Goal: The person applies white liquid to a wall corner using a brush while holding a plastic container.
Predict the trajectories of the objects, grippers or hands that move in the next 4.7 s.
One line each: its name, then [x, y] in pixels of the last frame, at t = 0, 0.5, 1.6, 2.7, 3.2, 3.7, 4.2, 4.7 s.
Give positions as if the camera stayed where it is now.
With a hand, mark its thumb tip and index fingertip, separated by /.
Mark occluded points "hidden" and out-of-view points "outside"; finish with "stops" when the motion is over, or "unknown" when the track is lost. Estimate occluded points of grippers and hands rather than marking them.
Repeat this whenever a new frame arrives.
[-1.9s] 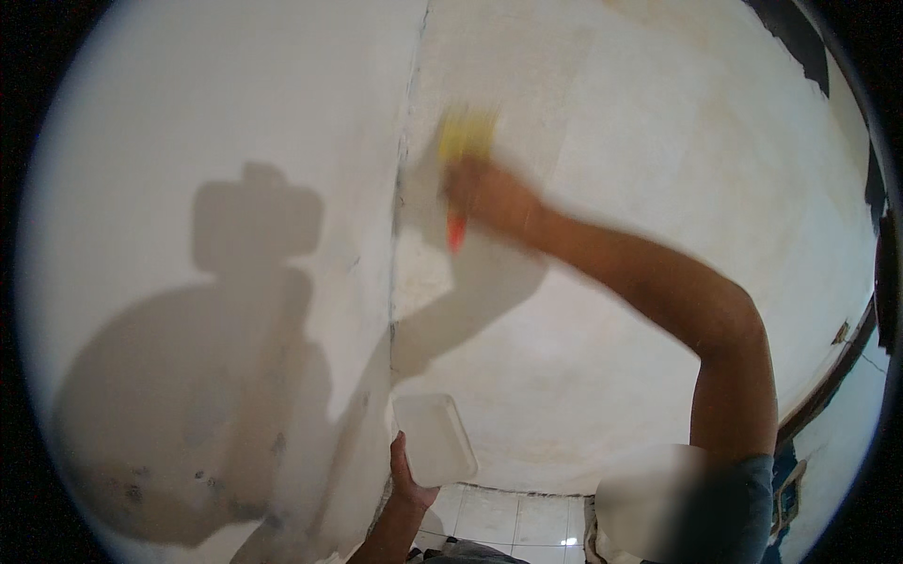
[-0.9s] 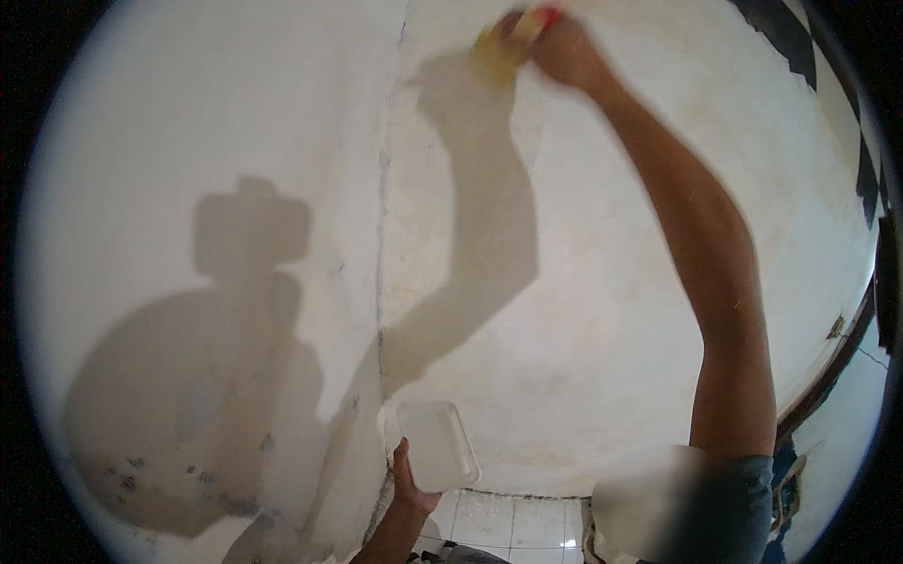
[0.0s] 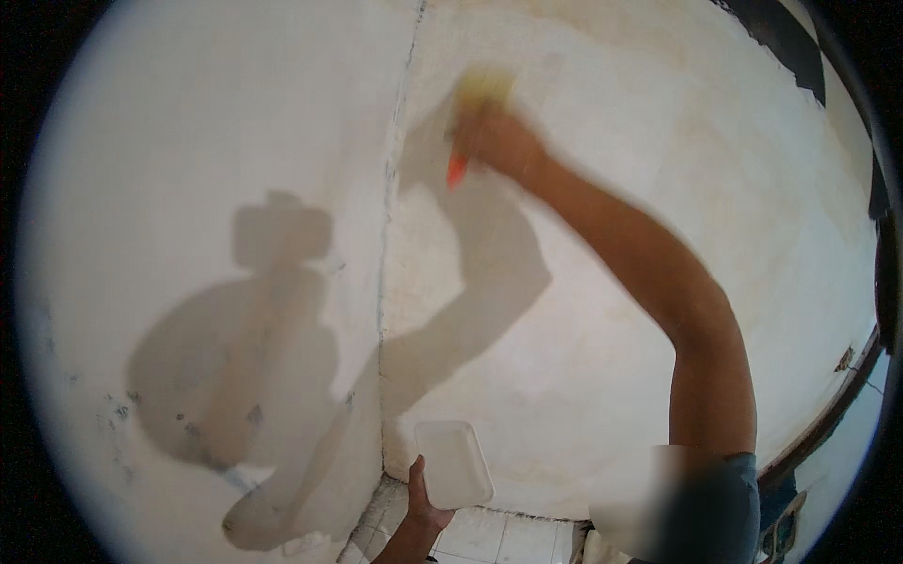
wooden paintbrush with red tip: [474, 121] hidden [520, 325] [632, 75] [590, 35] [468, 202] [444, 323] [557, 158]
right hand: [475, 101]/[470, 87] outside [529, 325]/[525, 320] [623, 104]/[613, 89] [571, 58]/[568, 51] [469, 218]/[462, 209] [456, 303]/[450, 302] [557, 186]/[547, 172]

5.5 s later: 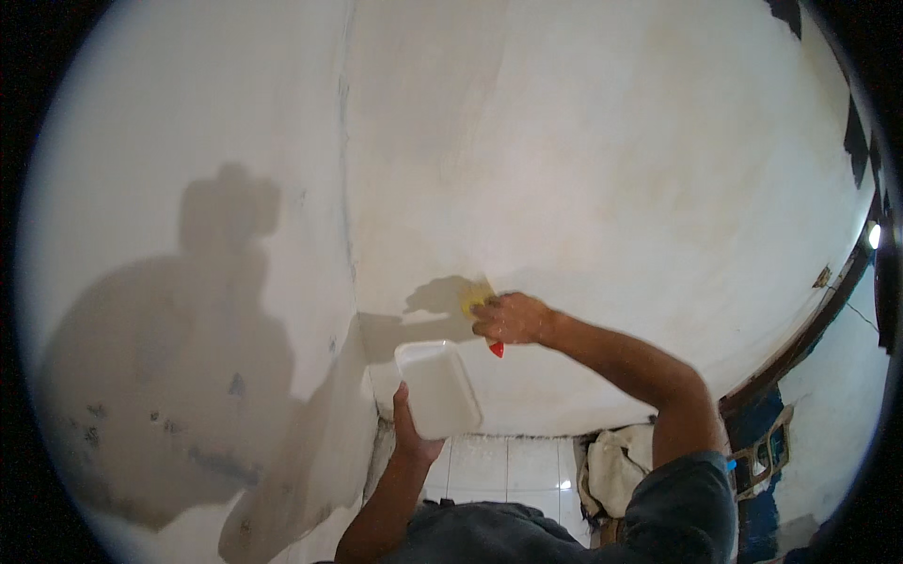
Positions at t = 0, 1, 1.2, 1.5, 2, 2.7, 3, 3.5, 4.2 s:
wooden paintbrush with red tip: [484, 316] [462, 362] [460, 361] [467, 356] [485, 351] [505, 358] [507, 366] [501, 348] [486, 341]
white plastic container: [437, 389] [462, 399] [460, 399] [458, 395] [461, 392] [461, 391] [460, 389] [466, 384] [469, 384]
left hand: [404, 384]/[431, 368] [426, 392]/[452, 378] [424, 393]/[452, 378] [425, 391]/[452, 375] [426, 387]/[454, 372] [425, 391]/[453, 371] [424, 383]/[453, 365] [430, 379]/[459, 362] [432, 379]/[462, 363]
right hand: [489, 313]/[484, 307] [468, 370]/[468, 359] [466, 368]/[466, 358] [470, 364]/[470, 352] [479, 361]/[481, 349] [499, 357]/[505, 358] [501, 361]/[503, 367] [498, 342]/[501, 346] [480, 335]/[484, 337]

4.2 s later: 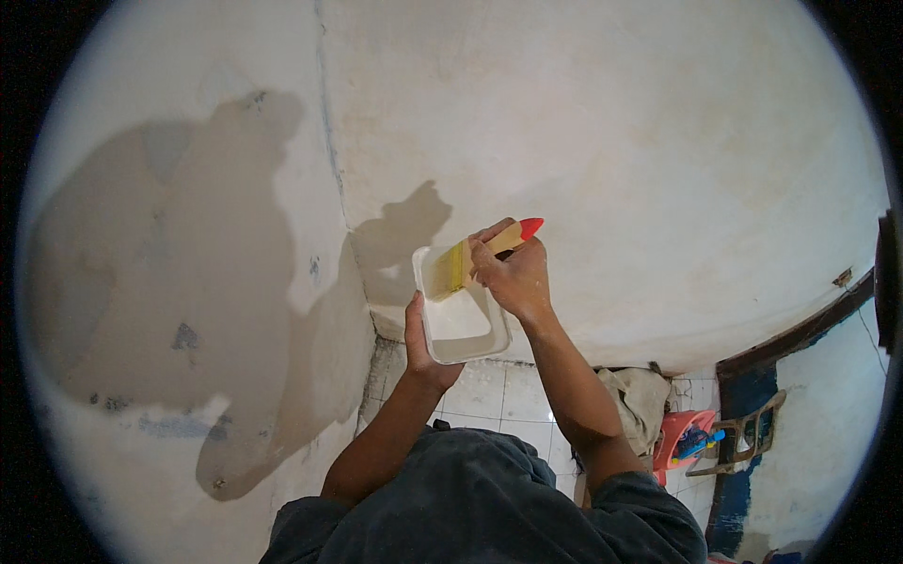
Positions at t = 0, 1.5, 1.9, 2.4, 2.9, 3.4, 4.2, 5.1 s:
wooden paintbrush with red tip: [484, 252] [463, 261] [464, 278] [470, 298] [472, 296] [460, 281] [457, 249] [456, 261]
white plastic container: [460, 305] [447, 306] [445, 305] [442, 303] [439, 302] [446, 304] stops
left hand: [416, 295]/[455, 278] [405, 297]/[442, 279] [404, 298]/[442, 278] [405, 296]/[440, 276] [399, 296]/[435, 273] [404, 295]/[440, 276] [410, 299]/[444, 282] [407, 302]/[440, 283]
right hand: [477, 244]/[481, 248] [447, 251]/[470, 265] [446, 267]/[473, 280] [446, 288]/[478, 300] [451, 283]/[480, 296] [443, 264]/[470, 273] [440, 231]/[465, 239] [437, 247]/[470, 265]

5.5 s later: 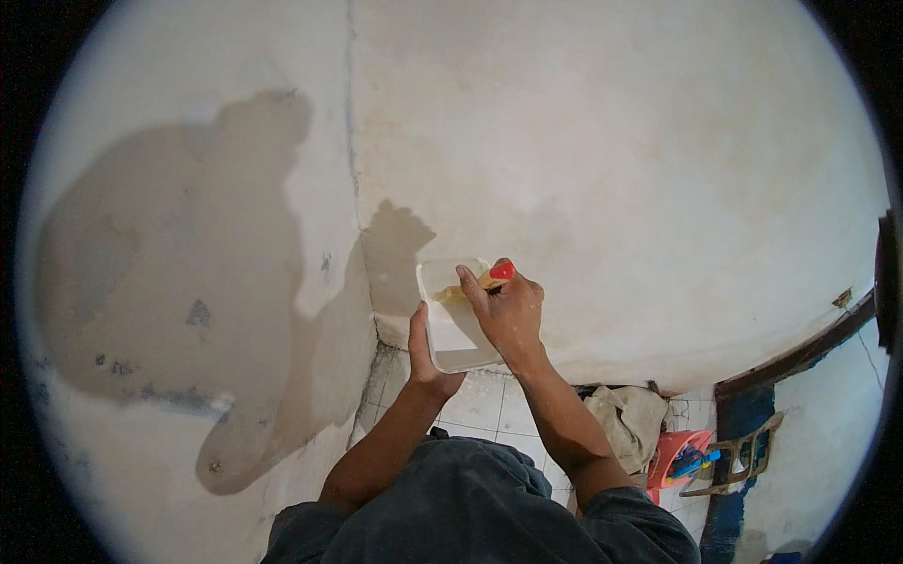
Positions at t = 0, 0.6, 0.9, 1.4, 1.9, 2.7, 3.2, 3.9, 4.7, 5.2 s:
wooden paintbrush with red tip: [478, 283] [488, 315] [494, 320] [470, 270] [473, 307] [490, 289] [481, 285] [500, 279] [491, 295] [502, 312]
right hand: [460, 272]/[484, 288] [468, 303]/[494, 315] [475, 307]/[499, 320] [458, 259]/[480, 272] [457, 294]/[483, 307] [483, 275]/[491, 281] [472, 273]/[476, 274] [493, 269]/[498, 259] [487, 285]/[485, 275] [492, 299]/[503, 306]

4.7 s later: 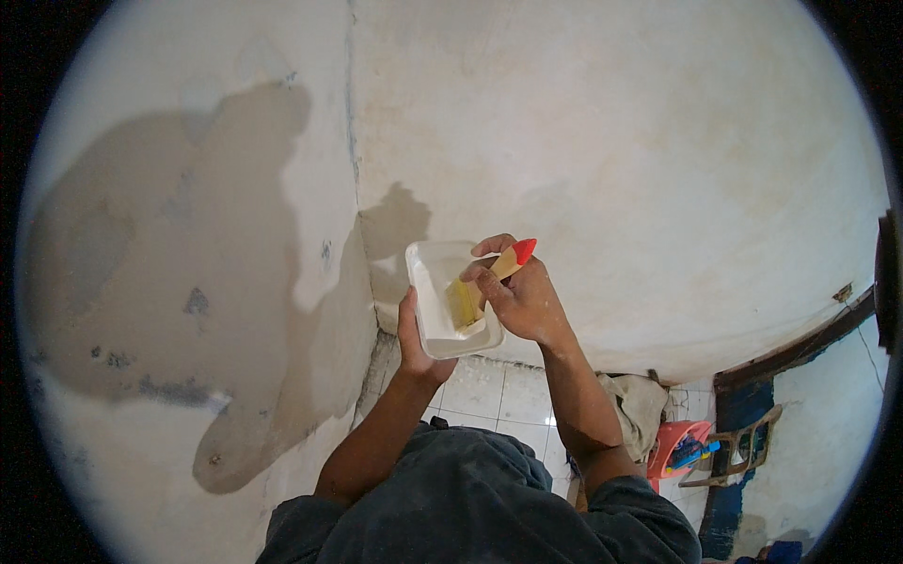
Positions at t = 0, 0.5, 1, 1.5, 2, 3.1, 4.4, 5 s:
wooden paintbrush with red tip: [488, 279] [499, 295] [470, 281] [464, 231] [449, 246] [474, 307] [459, 279] [474, 265]
white plastic container: [453, 299] [451, 295] [449, 292] [449, 297] [448, 300] [437, 287] [436, 295] [433, 297]
left hand: [411, 288]/[448, 270] [408, 286]/[446, 269] [406, 283]/[444, 265] [406, 286]/[441, 270] [404, 290]/[440, 273] [394, 278]/[431, 262] [393, 286]/[434, 267] [389, 286]/[425, 267]
right hand: [484, 269]/[482, 259] [488, 282]/[500, 289] [449, 271]/[474, 278] [443, 217]/[471, 237] [431, 238]/[457, 254] [460, 295]/[476, 305] [454, 277]/[455, 271] [475, 257]/[472, 256]

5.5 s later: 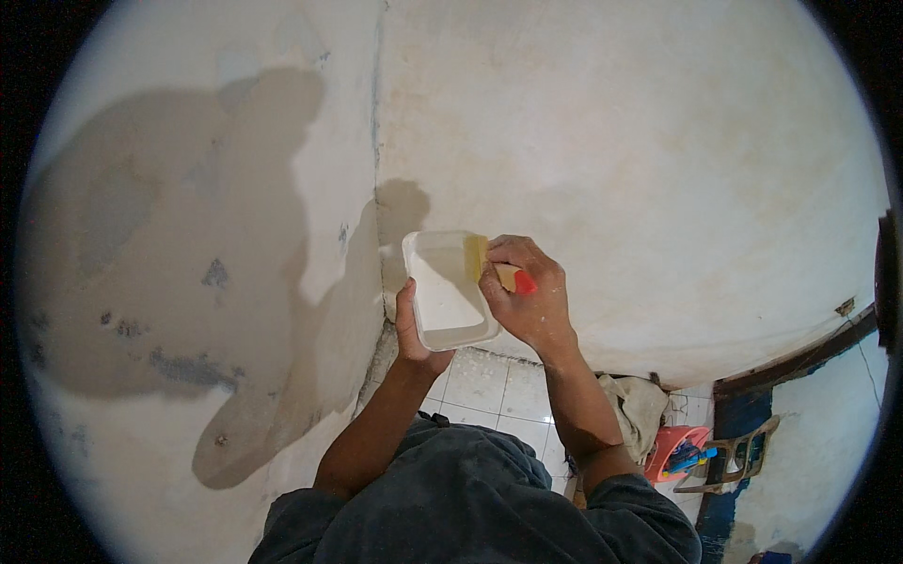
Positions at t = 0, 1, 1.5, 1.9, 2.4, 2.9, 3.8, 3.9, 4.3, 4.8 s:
wooden paintbrush with red tip: [494, 268] [467, 270] [485, 270] [497, 283] [505, 248] outside [529, 136] [517, 160] outside hidden
white plastic container: [450, 290] [450, 293] [448, 291] [436, 297] [416, 317] [399, 334] [403, 326] [403, 326] [405, 337] [410, 330]
left hand: [408, 280]/[443, 262] [409, 284]/[444, 268] [406, 285]/[442, 266] [399, 291]/[432, 269] [372, 312]/[407, 295] [356, 327]/[392, 305] [354, 321]/[389, 299] [359, 320]/[395, 298] [361, 333]/[396, 311] [366, 326]/[399, 304]
right hand: [494, 268]/[496, 259] [473, 283]/[467, 270] [485, 286]/[486, 271] [503, 276]/[508, 275] [535, 245]/[530, 245] outside [530, 142]/[523, 135] [526, 166]/[518, 156] outside outside

